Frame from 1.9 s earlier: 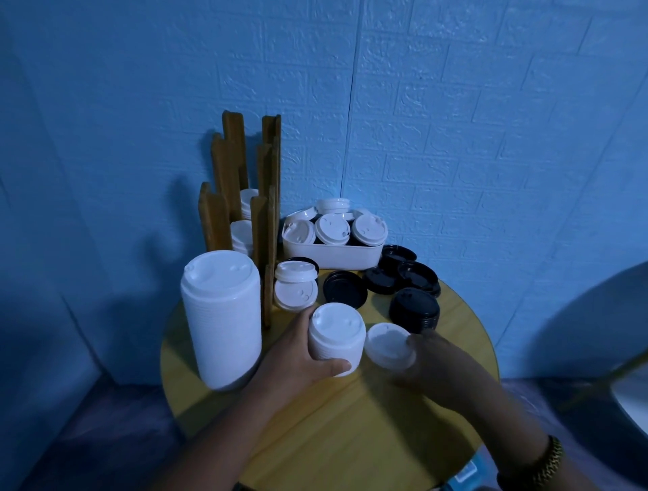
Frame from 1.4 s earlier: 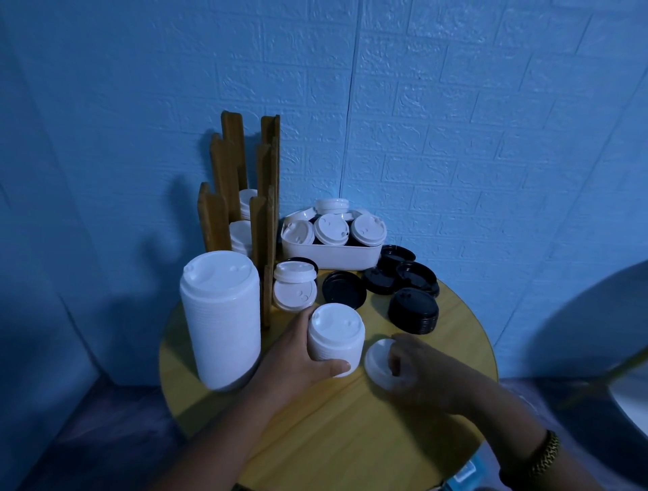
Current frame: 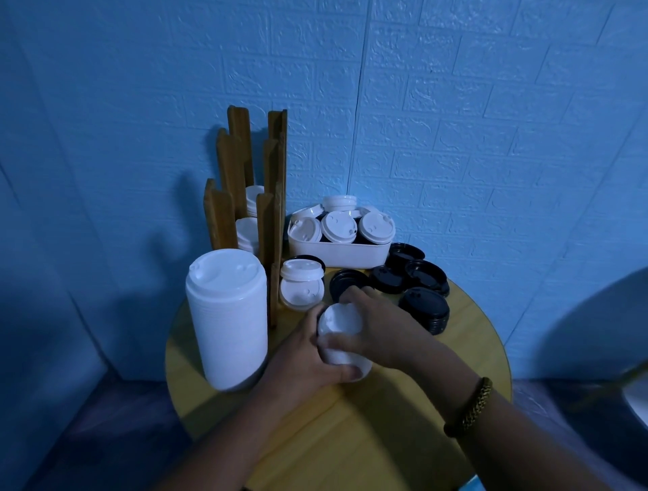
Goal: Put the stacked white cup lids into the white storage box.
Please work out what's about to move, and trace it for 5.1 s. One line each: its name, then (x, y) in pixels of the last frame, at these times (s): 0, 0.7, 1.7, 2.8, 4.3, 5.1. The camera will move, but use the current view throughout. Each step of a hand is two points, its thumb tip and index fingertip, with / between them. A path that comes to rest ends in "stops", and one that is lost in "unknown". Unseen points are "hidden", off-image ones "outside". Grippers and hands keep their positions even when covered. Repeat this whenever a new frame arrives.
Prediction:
short stack of white cup lids: (344, 349) (338, 343) (341, 334) (338, 341) (343, 342) (336, 343)
white cup lid: (302, 269) (302, 269) (304, 271) (336, 321) hidden hidden
white cup lid: (302, 293) (302, 293) (302, 293) (302, 293) (357, 316) (336, 319)
left hand: (365, 372)/(333, 302) (354, 359)/(327, 305) (359, 359)/(332, 303) (361, 359)/(333, 304) (358, 361)/(334, 309) (350, 354)/(335, 315)
right hand: (318, 336)/(338, 304) (308, 334)/(328, 299) (317, 281)/(317, 275) (320, 343)/(333, 294) (364, 294)/(345, 293) (312, 320)/(336, 307)

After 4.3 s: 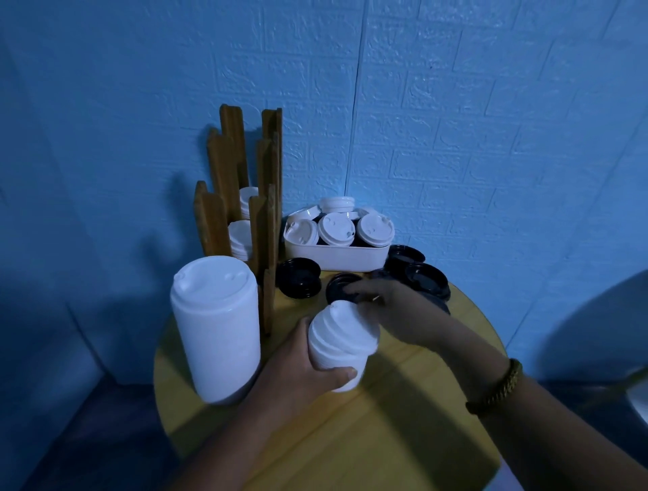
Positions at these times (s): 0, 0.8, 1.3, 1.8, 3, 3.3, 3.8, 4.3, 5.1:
short stack of white cup lids: (339, 352) (332, 353) (330, 325) (324, 322) (321, 295) (324, 289) (327, 300) (325, 313) (318, 313)
white cup lid: (353, 325) (332, 328) hidden hidden hidden hidden hidden hidden hidden
black cup lid: (344, 288) (344, 288) (352, 291) (367, 320) (374, 334) (374, 334) (374, 334) (374, 334) hidden
left hand: (355, 372)/(330, 317) (347, 364)/(332, 322) (342, 355)/(300, 292) (334, 360)/(320, 297) (330, 323)/(321, 272) (330, 312)/(318, 272) (345, 321)/(296, 269) (354, 334)/(311, 293) (338, 341)/(301, 304)
right hand: (361, 301)/(342, 300) (306, 329)/(332, 314) (371, 328)/(362, 332) (364, 335)/(345, 326) (330, 289)/(335, 267) (330, 253)/(324, 258) (329, 275)/(329, 280) (313, 315)/(307, 283) (295, 304)/(315, 274)

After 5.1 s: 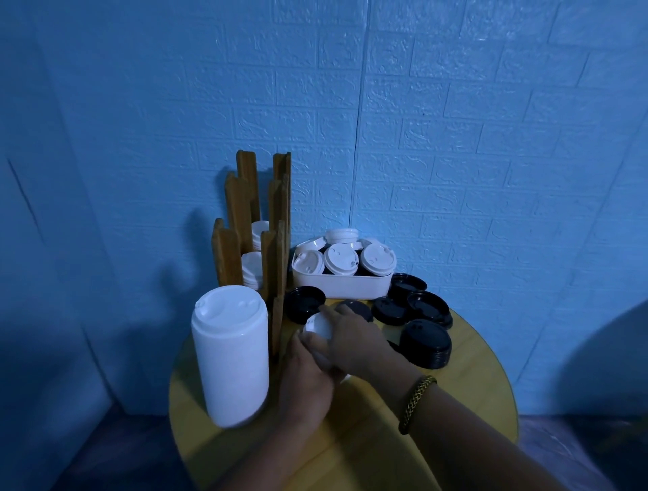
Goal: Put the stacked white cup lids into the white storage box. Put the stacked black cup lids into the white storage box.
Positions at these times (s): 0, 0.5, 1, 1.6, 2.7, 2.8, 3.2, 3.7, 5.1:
short stack of white cup lids: (323, 339) (318, 334) (327, 333) (327, 333) (327, 333) (327, 333) (327, 333) (327, 333) (425, 332)
stack of black cup lids: (425, 343) (425, 343) (425, 343) (421, 352) (402, 368) (385, 378) (376, 378) (375, 383) (341, 363)
left hand: (343, 367)/(308, 331) (341, 356)/(287, 313) (324, 362)/(289, 319) (383, 414)/(378, 384) (369, 390)/(356, 347) (379, 406)/(355, 348) (390, 407)/(358, 348) (388, 413)/(353, 338) (349, 382)/(324, 328)
right hand: (301, 330)/(320, 302) (332, 322)/(340, 298) (364, 401)/(360, 370) (417, 357)/(426, 330) (383, 367)/(402, 328) (374, 364)/(393, 340) (374, 391)/(374, 339) (370, 398)/(362, 345) (400, 324)/(401, 301)

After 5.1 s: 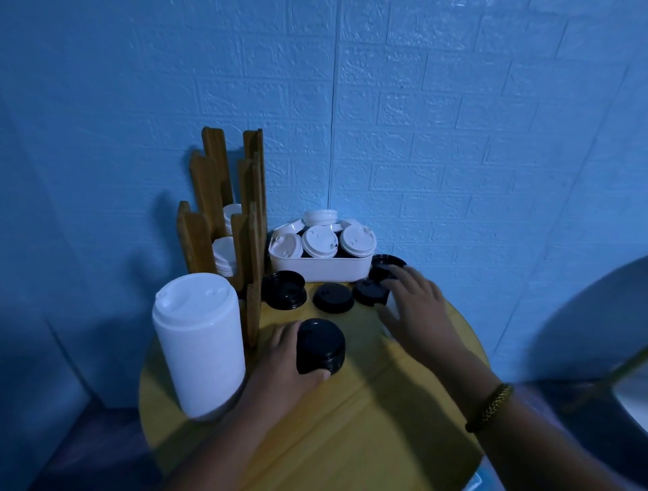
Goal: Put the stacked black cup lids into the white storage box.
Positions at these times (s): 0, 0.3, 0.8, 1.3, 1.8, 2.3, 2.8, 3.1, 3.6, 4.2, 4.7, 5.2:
stack of black cup lids: (320, 347) (314, 353) (317, 361) (320, 367) (320, 375) (319, 371) (315, 360) (313, 358) (314, 358) (313, 358) (312, 359) (310, 364)
black cup lid: (333, 298) (330, 297) (339, 328) (335, 327) (321, 362) (319, 359) hidden hidden hidden hidden hidden hidden
black cup lid: (283, 284) (283, 284) (283, 284) (283, 284) (283, 284) (283, 284) (283, 284) (283, 285) (344, 323) (344, 332) (343, 310) (309, 350)
left hand: (328, 366)/(302, 313) (323, 370)/(303, 316) (330, 375)/(307, 328) (333, 386)/(298, 327) (337, 404)/(303, 327) (333, 398)/(303, 328) (327, 379)/(295, 322) (326, 374)/(291, 318) (325, 379)/(294, 322) (325, 379)/(291, 320) (326, 381)/(287, 321) (329, 384)/(283, 320)
right hand: (379, 305)/(381, 282) (340, 314)/(328, 292) (340, 346)/(336, 325) (331, 343)/(338, 303) (312, 390)/(308, 337) (311, 388)/(307, 335) (315, 310)/(306, 306) (323, 301)/(295, 299) (347, 333)/(353, 297) (348, 350)/(330, 316) (331, 323)/(341, 286) (294, 376)/(296, 322)

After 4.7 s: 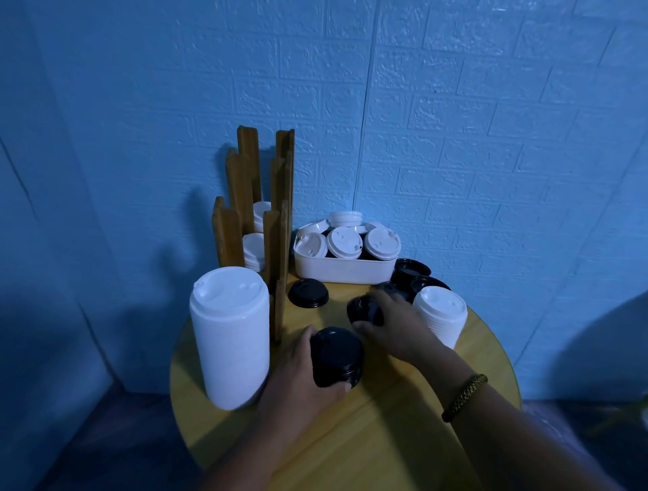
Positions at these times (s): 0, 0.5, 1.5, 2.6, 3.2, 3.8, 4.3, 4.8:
short stack of white cup lids: (438, 317) (438, 317) (438, 317) (438, 317) (438, 317) (438, 317) (430, 319) (315, 307)
stack of black cup lids: (336, 357) (334, 362) (337, 357) (338, 363) (339, 364) (339, 363) (346, 362) (351, 362)
black cup lid: (368, 311) (334, 348) hidden hidden hidden hidden hidden hidden
black cup lid: (308, 294) (308, 294) (329, 309) (339, 348) (339, 350) hidden hidden hidden
left hand: (350, 380)/(313, 319) (353, 383)/(309, 317) (351, 375)/(317, 318) (357, 386)/(313, 318) (359, 390)/(319, 319) (351, 387)/(326, 324) (360, 390)/(326, 324) (364, 392)/(342, 330)
right hand: (355, 323)/(366, 288) (319, 372)/(322, 320) (340, 306)/(335, 307) (333, 368)/(327, 331) (325, 366)/(316, 327) (322, 364)/(335, 314) (429, 343)/(447, 314) (388, 329)/(380, 303)

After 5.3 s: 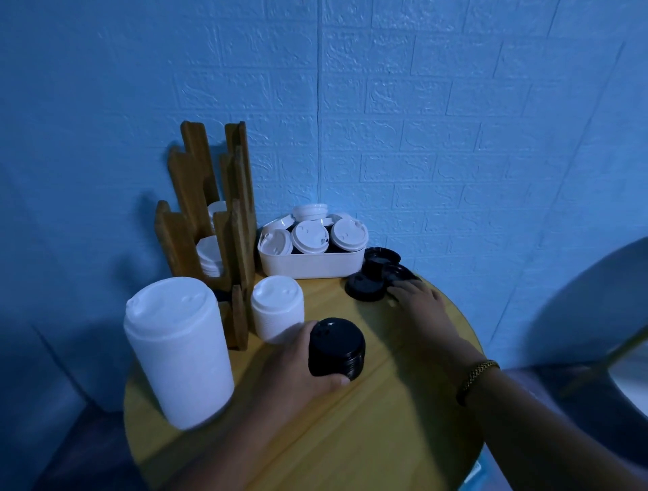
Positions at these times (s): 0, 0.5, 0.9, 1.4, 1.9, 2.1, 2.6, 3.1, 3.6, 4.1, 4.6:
stack of black cup lids: (336, 349) (332, 356) (332, 356) (332, 356) (330, 361) (330, 362) (326, 360) (335, 358) (334, 358) (331, 362) (331, 363)
black cup lid: (401, 276) (389, 343) (378, 337) (371, 328) (325, 350) (322, 347) (320, 347) hidden hidden hidden hidden
black cup lid: (364, 286) (364, 286) (364, 286) (364, 286) (364, 286) (364, 286) (364, 286) (360, 293) (372, 317) (344, 338) (333, 346)
right hand: (396, 302)/(387, 284) (402, 314)/(392, 313) (371, 349)/(377, 311) (370, 350)/(372, 300) (337, 374)/(318, 321) (323, 360)/(314, 326) (310, 353)/(314, 326) (358, 312)/(359, 295) (364, 332)/(376, 314) (334, 361)/(333, 312) (323, 371)/(316, 316)

